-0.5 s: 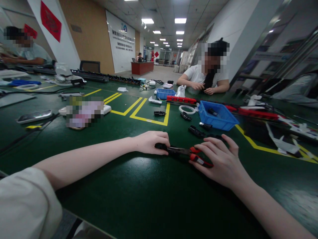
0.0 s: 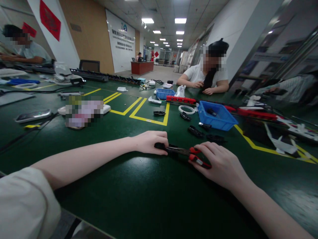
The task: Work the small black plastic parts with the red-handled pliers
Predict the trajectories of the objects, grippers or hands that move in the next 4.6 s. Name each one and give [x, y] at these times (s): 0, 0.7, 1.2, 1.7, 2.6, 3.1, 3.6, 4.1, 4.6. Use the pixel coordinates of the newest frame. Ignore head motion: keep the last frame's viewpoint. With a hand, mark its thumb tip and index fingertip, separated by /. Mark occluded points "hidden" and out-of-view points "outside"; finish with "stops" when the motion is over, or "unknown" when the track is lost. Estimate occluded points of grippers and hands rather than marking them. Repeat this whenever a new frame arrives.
left hand: [166, 154]/[166, 149] [167, 159]/[170, 145] [166, 162]/[170, 145] [166, 158]/[180, 146] [166, 161]/[176, 144] [166, 162]/[176, 144] [165, 162]/[175, 144] [167, 160]/[171, 143] [166, 163]/[170, 143]
right hand: [195, 159]/[195, 149] [196, 159]/[195, 150] [196, 159]/[193, 148] [197, 159]/[194, 145] [194, 160]/[192, 150] [190, 162]/[189, 152] [189, 162]/[188, 154] [193, 161]/[192, 151] [191, 163]/[189, 153]

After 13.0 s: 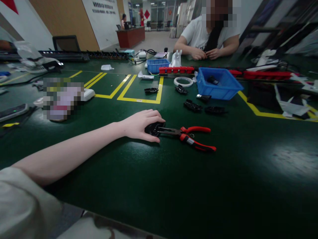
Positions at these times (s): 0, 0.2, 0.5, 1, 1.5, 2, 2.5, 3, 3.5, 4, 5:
red-handled needle-nose pliers: [183, 135] [183, 135] [181, 133] [179, 131] [174, 132] [179, 131] [179, 133] [179, 132] [179, 132] [179, 132] [176, 131]

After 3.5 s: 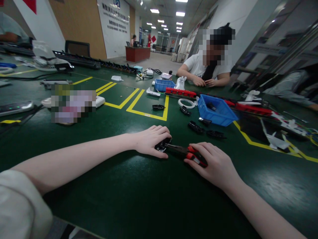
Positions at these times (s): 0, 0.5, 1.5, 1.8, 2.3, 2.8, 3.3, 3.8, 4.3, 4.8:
left hand: [168, 157]/[172, 139] [168, 160]/[168, 139] [168, 160]/[168, 141] [168, 159]/[168, 140] [169, 159]/[169, 141] [166, 159]/[171, 141] [162, 158]/[171, 144] [164, 159]/[169, 144] [165, 162]/[169, 146] [164, 164]/[169, 147]

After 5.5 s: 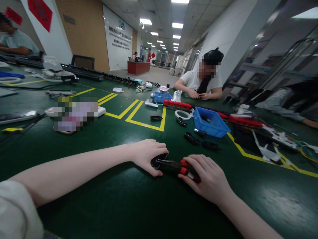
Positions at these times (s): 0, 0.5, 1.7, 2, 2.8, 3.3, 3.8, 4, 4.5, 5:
left hand: [161, 176]/[166, 157] [161, 175]/[167, 156] [162, 173]/[168, 155] [162, 174]/[167, 155] [161, 174]/[167, 156] [160, 175]/[168, 157] [159, 170]/[172, 156] [158, 168]/[171, 157] stops

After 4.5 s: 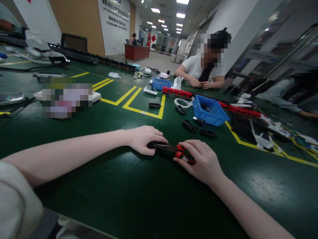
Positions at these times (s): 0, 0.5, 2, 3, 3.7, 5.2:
left hand: [155, 151]/[167, 145] [155, 151]/[169, 146] [160, 150]/[173, 136] [160, 154]/[166, 145] stops
right hand: [176, 158]/[179, 144] [177, 157]/[179, 143] [180, 156]/[184, 143] [180, 157]/[182, 143] [180, 158]/[182, 144] [178, 161]/[180, 151]

